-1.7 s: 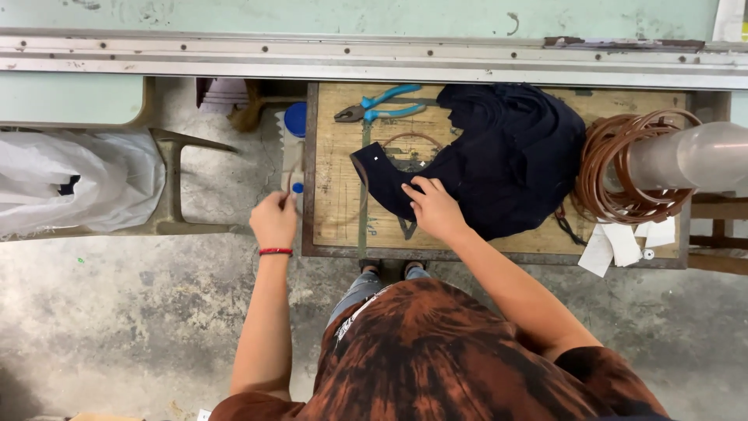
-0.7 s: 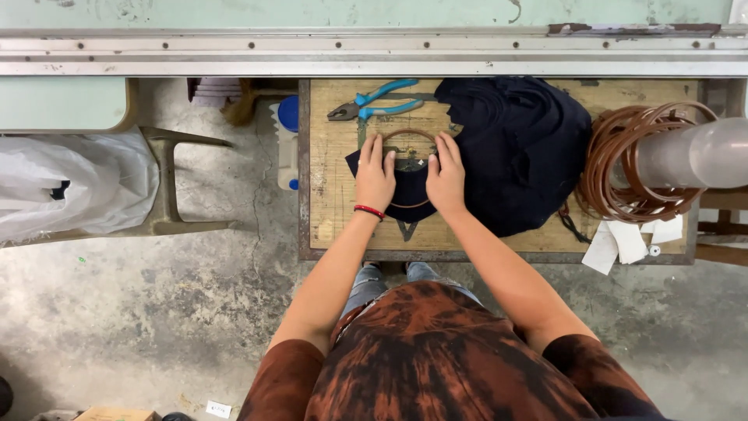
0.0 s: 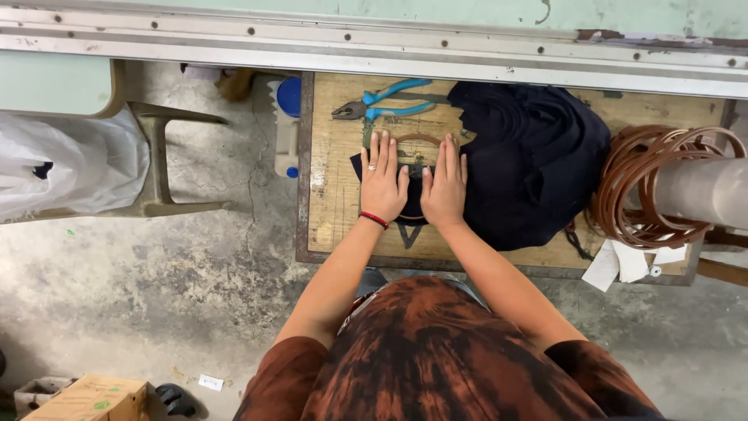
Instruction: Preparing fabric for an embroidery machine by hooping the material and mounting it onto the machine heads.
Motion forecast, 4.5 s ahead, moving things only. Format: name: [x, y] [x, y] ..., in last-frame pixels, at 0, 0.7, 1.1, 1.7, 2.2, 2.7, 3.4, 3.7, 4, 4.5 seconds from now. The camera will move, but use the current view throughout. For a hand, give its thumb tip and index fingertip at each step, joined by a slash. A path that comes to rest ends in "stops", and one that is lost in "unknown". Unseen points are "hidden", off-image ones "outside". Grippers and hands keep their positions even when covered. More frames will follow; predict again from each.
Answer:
brown inner embroidery hoop ring: [416, 175] [414, 175] [415, 175] [416, 175] [416, 175] [416, 172] [416, 173] [411, 172] [407, 173] [470, 276]
curved navy fabric piece: [413, 201] [413, 201] [413, 201] [413, 201] [413, 201] [413, 201] [418, 196] [413, 197] [407, 193] [491, 292]
left hand: [408, 165]/[395, 137] [413, 160]/[402, 129] [410, 164]/[403, 134] [411, 163]/[403, 132] [410, 164]/[403, 132] [404, 162]/[403, 131] [415, 224]/[416, 207] [400, 224]/[414, 203] [391, 217]/[406, 211] [454, 248]/[468, 243]
right hand: [425, 166]/[442, 139] [426, 162]/[438, 135] [444, 154]/[451, 133] [452, 158]/[460, 152] [441, 144]/[450, 141] [438, 142]/[446, 140] [427, 220]/[421, 212] [426, 205]/[423, 206] [420, 214]/[418, 212] [519, 359]/[513, 349]

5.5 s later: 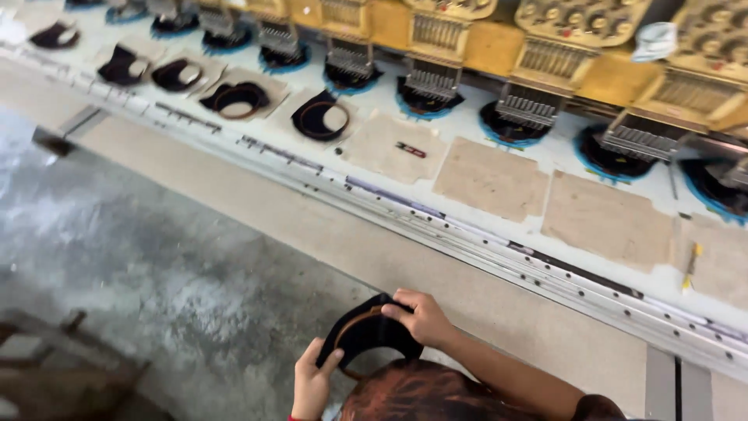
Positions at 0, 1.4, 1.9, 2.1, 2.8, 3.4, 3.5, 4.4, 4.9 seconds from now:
brown inner embroidery hoop ring: [374, 345] [387, 178] [387, 178] hidden hidden hidden hidden hidden hidden
brown outer embroidery hoop with clamp: [374, 347] [389, 180] [389, 180] hidden hidden hidden hidden hidden hidden
curved navy fabric piece: [368, 327] [378, 176] [378, 176] [378, 176] hidden hidden hidden hidden hidden
red thread snips: [410, 150] hidden hidden hidden [187, 115] [174, 69] [183, 73] [190, 61] [194, 55]
left hand: [340, 352]/[336, 359] [166, 263]/[169, 258] [141, 195]/[144, 196] [105, 160]/[113, 160] [122, 9]/[130, 9] outside [172, 27]/[175, 29] [175, 40]/[177, 42] [199, 10]/[204, 13]
right hand: [382, 306]/[395, 319] [389, 148]/[407, 139] unknown

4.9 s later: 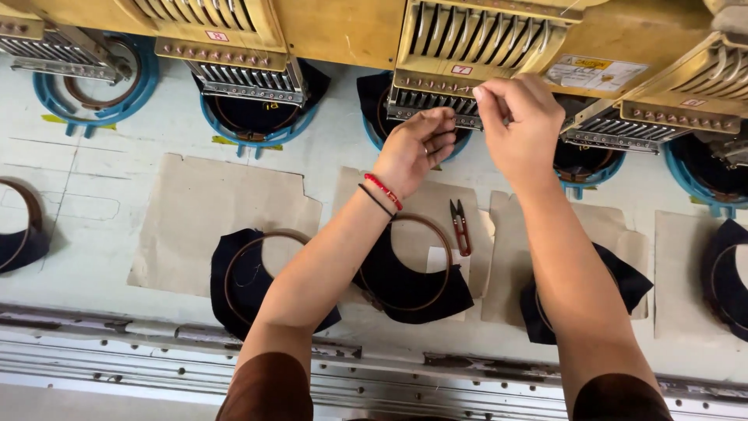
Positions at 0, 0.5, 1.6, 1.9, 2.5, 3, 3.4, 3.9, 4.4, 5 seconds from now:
thin yellow embroidery thread: [465, 103] [457, 97] [447, 126] [447, 126] [427, 146] [446, 138] [429, 128] stops
left hand: [439, 111]/[451, 113] [439, 96]/[451, 100] [432, 129]/[441, 127] [430, 127]/[435, 126] [425, 151]/[431, 155] [408, 175]/[415, 155] [405, 174]/[415, 159] [403, 172]/[415, 159] [404, 172]/[415, 159] [415, 145]/[423, 136]
right hand: [481, 86]/[481, 96] [466, 85]/[470, 94] [456, 117]/[454, 119] [456, 117]/[454, 121] [441, 146]/[430, 143] [441, 148]/[441, 147] [432, 129]/[431, 130] stops

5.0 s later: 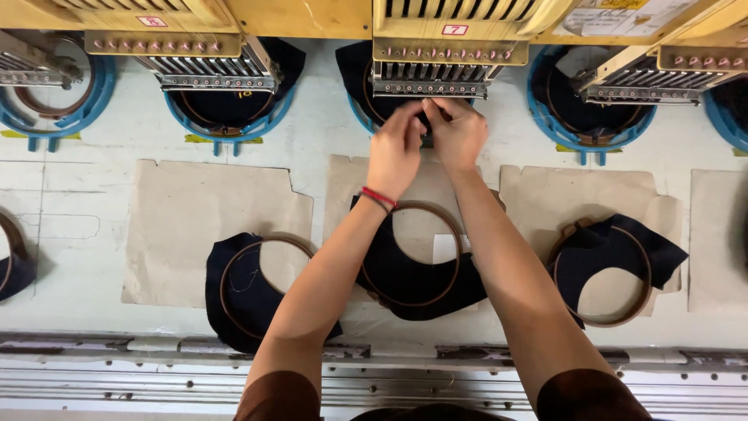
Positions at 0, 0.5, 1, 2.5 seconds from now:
left hand: [411, 123]/[420, 112] [415, 103]/[428, 98] [417, 103]/[426, 97] [43, 300]/[35, 281]
right hand: [429, 101]/[430, 99] [433, 103]/[431, 99] [434, 103]/[432, 99] [460, 158]/[458, 143]

